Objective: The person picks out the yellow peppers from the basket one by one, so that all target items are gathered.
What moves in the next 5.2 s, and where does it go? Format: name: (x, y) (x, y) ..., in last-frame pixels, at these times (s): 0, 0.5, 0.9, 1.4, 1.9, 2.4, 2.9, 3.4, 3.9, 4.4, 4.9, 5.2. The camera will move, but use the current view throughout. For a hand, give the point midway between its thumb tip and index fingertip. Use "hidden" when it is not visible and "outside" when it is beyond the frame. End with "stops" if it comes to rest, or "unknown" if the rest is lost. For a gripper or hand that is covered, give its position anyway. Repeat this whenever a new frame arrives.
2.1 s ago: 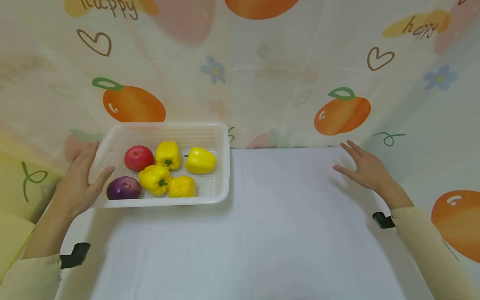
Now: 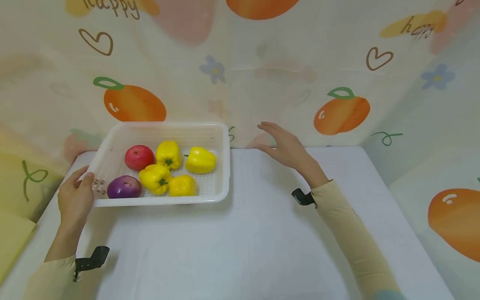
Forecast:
yellow bell pepper: (200, 161) (200, 161) (200, 161) (200, 161) (198, 164) (194, 163) (189, 150) (197, 130) (220, 119) (239, 123) (247, 140) (249, 146)
right hand: (253, 137) (227, 134) (208, 137) (187, 144) (181, 157) (188, 161) (182, 148) (194, 131) (216, 120) (234, 124) (244, 140) (245, 144)

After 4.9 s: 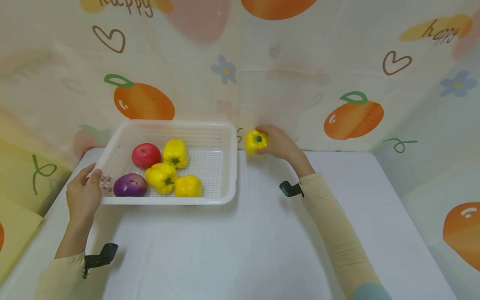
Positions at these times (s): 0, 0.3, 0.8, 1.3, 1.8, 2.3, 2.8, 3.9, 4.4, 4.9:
yellow bell pepper: (188, 187) (188, 187) (188, 187) (188, 187) (188, 187) (188, 187) (188, 187) (190, 187) (210, 180) (205, 184)
right hand: (252, 141) (253, 146) (254, 145) (256, 141) (240, 137) (195, 142) (172, 173) (184, 185) (201, 172) (194, 182)

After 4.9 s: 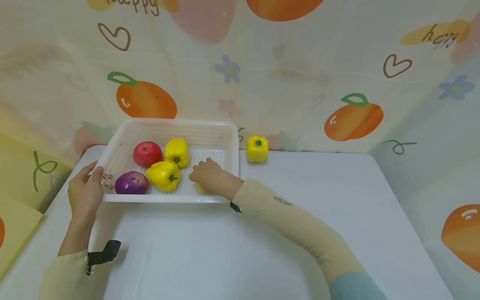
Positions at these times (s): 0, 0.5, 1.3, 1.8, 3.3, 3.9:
yellow bell pepper: (206, 182) (205, 181) (207, 177) (209, 168) (276, 137) (287, 143)
right hand: (195, 181) (197, 180) (196, 176) (201, 167) (267, 139) (281, 143)

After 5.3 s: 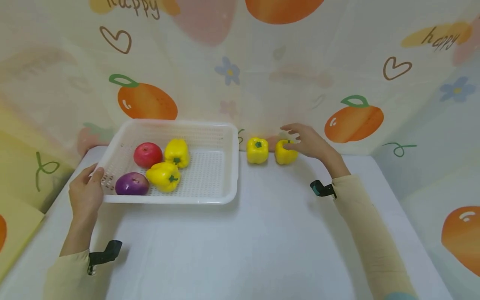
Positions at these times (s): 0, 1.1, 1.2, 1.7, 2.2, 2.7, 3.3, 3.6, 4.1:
yellow bell pepper: (163, 177) (163, 177) (163, 177) (163, 177) (163, 177) (160, 176) (167, 168) (177, 159) (200, 148)
right hand: (278, 138) (215, 145) (208, 149) (181, 163) (171, 172) (161, 171) (165, 166) (175, 159) (197, 147)

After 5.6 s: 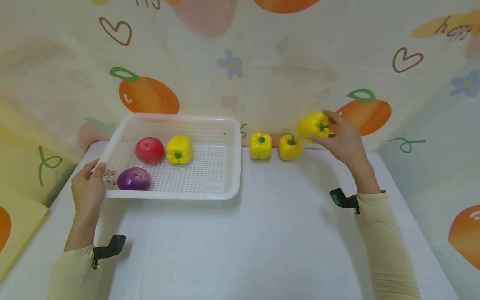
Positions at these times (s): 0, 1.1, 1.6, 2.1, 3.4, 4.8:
yellow bell pepper: (314, 127) (325, 148) stops
right hand: (311, 126) (320, 145) (322, 142) (320, 133) (216, 138) (166, 157)

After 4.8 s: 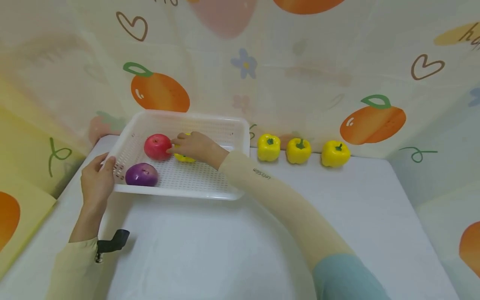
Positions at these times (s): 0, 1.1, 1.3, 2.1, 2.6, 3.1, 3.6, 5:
yellow bell pepper: (185, 149) (188, 138) (190, 137) (207, 137) (221, 136) (233, 136) (244, 131) (286, 132)
right hand: (174, 154) (186, 137) (187, 137) (202, 138) (215, 136) (228, 135) (239, 132) (280, 133)

